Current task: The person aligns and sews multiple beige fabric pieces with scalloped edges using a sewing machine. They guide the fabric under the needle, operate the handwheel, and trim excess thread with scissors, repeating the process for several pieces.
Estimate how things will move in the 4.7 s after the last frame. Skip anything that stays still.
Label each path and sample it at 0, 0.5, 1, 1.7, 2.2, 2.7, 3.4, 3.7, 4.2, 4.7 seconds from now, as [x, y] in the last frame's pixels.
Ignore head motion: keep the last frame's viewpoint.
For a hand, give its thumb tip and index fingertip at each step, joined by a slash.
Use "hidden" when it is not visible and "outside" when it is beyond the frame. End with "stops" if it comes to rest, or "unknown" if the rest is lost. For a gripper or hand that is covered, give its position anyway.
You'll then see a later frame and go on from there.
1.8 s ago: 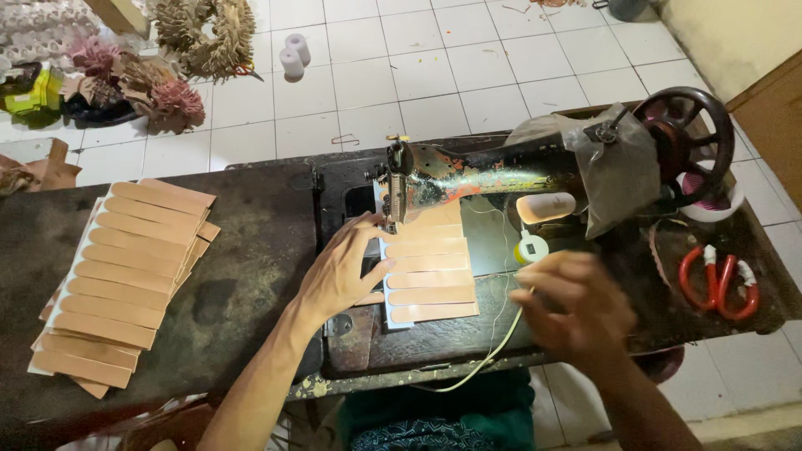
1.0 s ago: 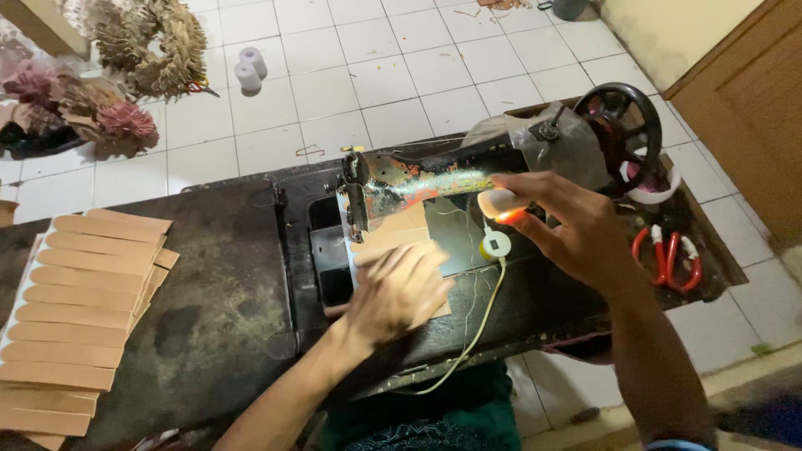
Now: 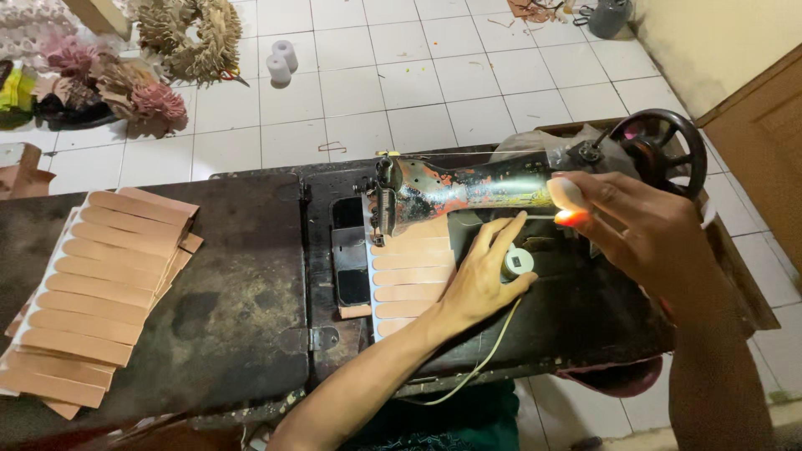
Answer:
beige scalloped fabric strips on white backing: [411, 264] [411, 264] [411, 264] [423, 262] [402, 238] [411, 232] [419, 262] stops
small white gooseneck lamp: [568, 195] [560, 200] [557, 201] [557, 212] stops
left hand: [533, 279]/[522, 215] [533, 275]/[517, 212] [531, 294]/[511, 234] [375, 258]/[371, 234] [384, 271]/[374, 258] [368, 256]/[369, 247] [376, 263]/[373, 239] [376, 264]/[373, 238] [376, 266]/[373, 239] [374, 264]/[373, 229]
right hand: [567, 215]/[562, 178] [557, 231]/[563, 169] [558, 222]/[550, 180] [408, 181]/[403, 149] [450, 268]/[435, 236] [510, 315]/[513, 299] [666, 129]/[679, 119] [679, 174]/[684, 155] [667, 222]/[680, 202] [399, 184]/[386, 162]

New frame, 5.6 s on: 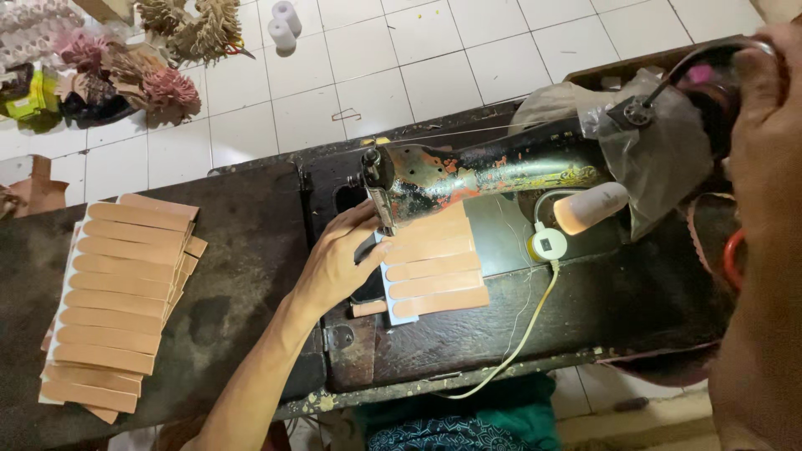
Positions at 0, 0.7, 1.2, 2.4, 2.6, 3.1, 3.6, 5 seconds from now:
beige scalloped fabric strips on white backing: [430, 244] [426, 239] [374, 207] [394, 228] [393, 222] [363, 207] [356, 223] [386, 264]
left hand: [386, 247]/[387, 216] [386, 244]/[383, 214] [392, 247]/[379, 223] [370, 242]/[380, 236] [369, 241]/[381, 233] [368, 246]/[376, 224] [394, 270]/[374, 237] [372, 237]/[360, 204]
right hand: [744, 88]/[754, 64] [495, 261]/[480, 234] [414, 166]/[404, 126] [445, 249]/[448, 225] [444, 248]/[449, 226] [446, 241]/[467, 220] [442, 235]/[451, 215] [441, 232]/[446, 207]

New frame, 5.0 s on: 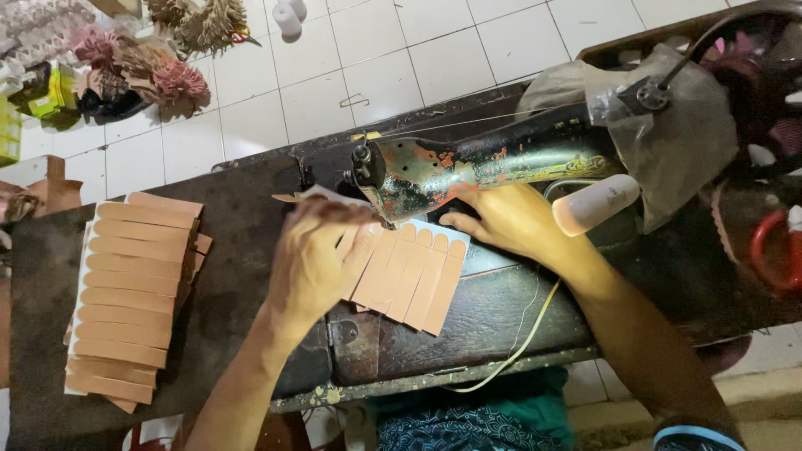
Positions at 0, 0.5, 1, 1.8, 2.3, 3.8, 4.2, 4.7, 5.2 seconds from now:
beige scalloped fabric strips on white backing: [386, 261] [387, 260] [394, 265] [402, 250] [394, 254] [388, 260] stops
small white gooseneck lamp: [595, 205] [595, 205] [595, 205] [595, 205] [468, 250] [573, 151] [595, 74] [583, 170] [603, 197]
black sewing machine handwheel: [754, 90] [754, 90] [754, 90] [777, 84] [783, 79] stops
left hand: [375, 230]/[361, 196] [372, 238]/[372, 199] [392, 263]/[379, 221] [398, 250]/[375, 205] [357, 222]/[340, 192] [566, 247]/[545, 180] stops
right hand: [447, 223]/[453, 196] [444, 220]/[446, 190] [577, 287]/[587, 272] outside [488, 223]/[473, 210] [573, 175]/[590, 98] [596, 106]/[614, 43] [586, 207]/[583, 134] [611, 210]/[610, 160]

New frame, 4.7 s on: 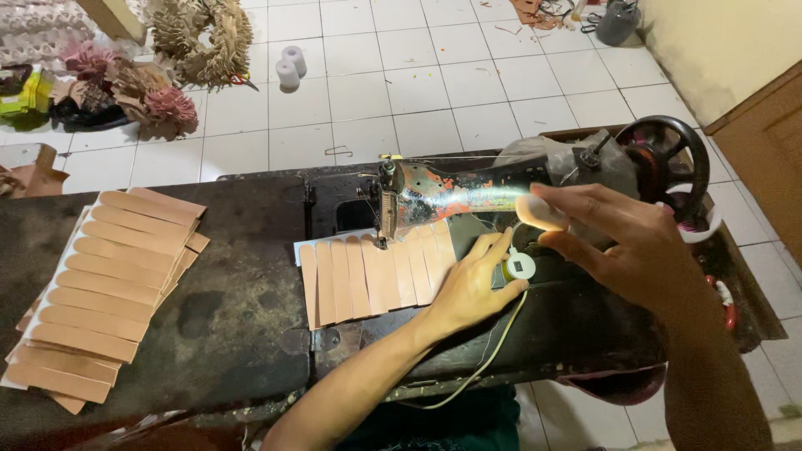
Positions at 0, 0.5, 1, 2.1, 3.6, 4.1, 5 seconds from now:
small white gooseneck lamp: [541, 213] [552, 234] [536, 205] [510, 204] [568, 265] [522, 247] [497, 227]
left hand: [525, 287]/[509, 229] [525, 286]/[510, 227] [521, 282]/[503, 224] [501, 270]/[505, 257] [534, 293]/[537, 285] [519, 280]/[522, 267] [540, 239]/[529, 233]
right hand: [543, 241]/[542, 188] [559, 248]/[559, 210] [535, 235]/[555, 167] [503, 282]/[521, 254] [535, 309]/[544, 287] [522, 289]/[533, 260] [523, 284]/[547, 255]

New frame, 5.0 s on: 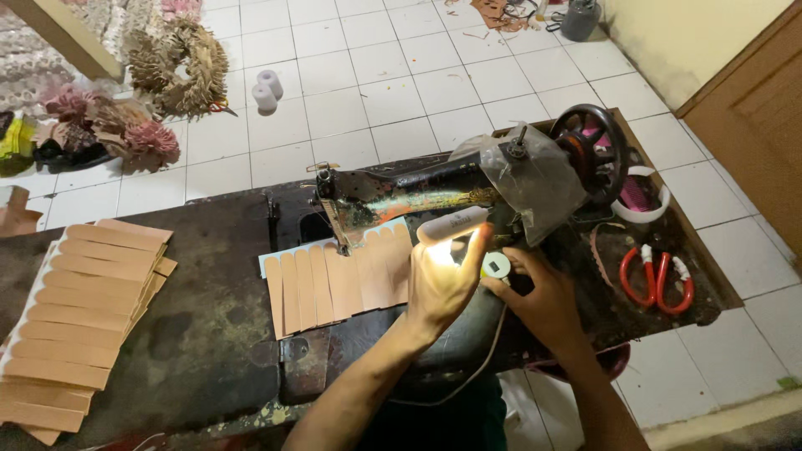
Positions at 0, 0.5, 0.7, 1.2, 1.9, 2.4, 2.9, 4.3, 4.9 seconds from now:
small white gooseneck lamp: [452, 225] [452, 178] [448, 192] [455, 212] [479, 243] [491, 243] [495, 247] [471, 233] [468, 237]
left hand: [489, 233]/[482, 229] [453, 179]/[449, 177] [455, 229]/[436, 209] [435, 341]/[431, 335] [438, 344]/[435, 338] [439, 345]/[435, 338] [461, 319]/[460, 310] [402, 340]/[401, 331] [349, 284]/[340, 241]
right hand: [486, 279]/[507, 248] [485, 258]/[497, 243] [478, 236]/[504, 210] [472, 235]/[473, 195] [500, 246]/[487, 215] [502, 260]/[499, 203] [511, 250]/[500, 216] [493, 258]/[498, 211] [396, 246]/[390, 241]

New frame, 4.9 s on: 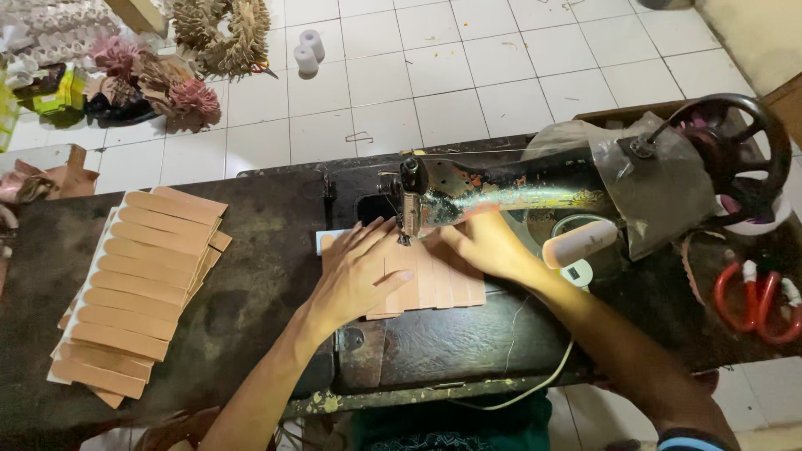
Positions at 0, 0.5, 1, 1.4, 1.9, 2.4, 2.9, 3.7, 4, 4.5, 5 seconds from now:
beige scalloped fabric strips on white backing: [403, 266] [423, 277] [439, 261] [442, 278] [440, 275] [440, 259] stops
left hand: [404, 272]/[397, 225] [381, 276]/[377, 255] [406, 299]/[403, 290] [413, 280]/[396, 231] [409, 282]/[395, 233] [407, 274]/[397, 230] stops
right hand: [453, 233]/[445, 227] [476, 203]/[455, 221] [460, 226]/[452, 223] [466, 240]/[467, 240] [589, 341]/[584, 314] [731, 139]/[750, 118] [702, 240]/[709, 237] [444, 205]/[438, 199] [468, 318]/[459, 298] [756, 174]/[764, 163] [496, 284]/[488, 268]

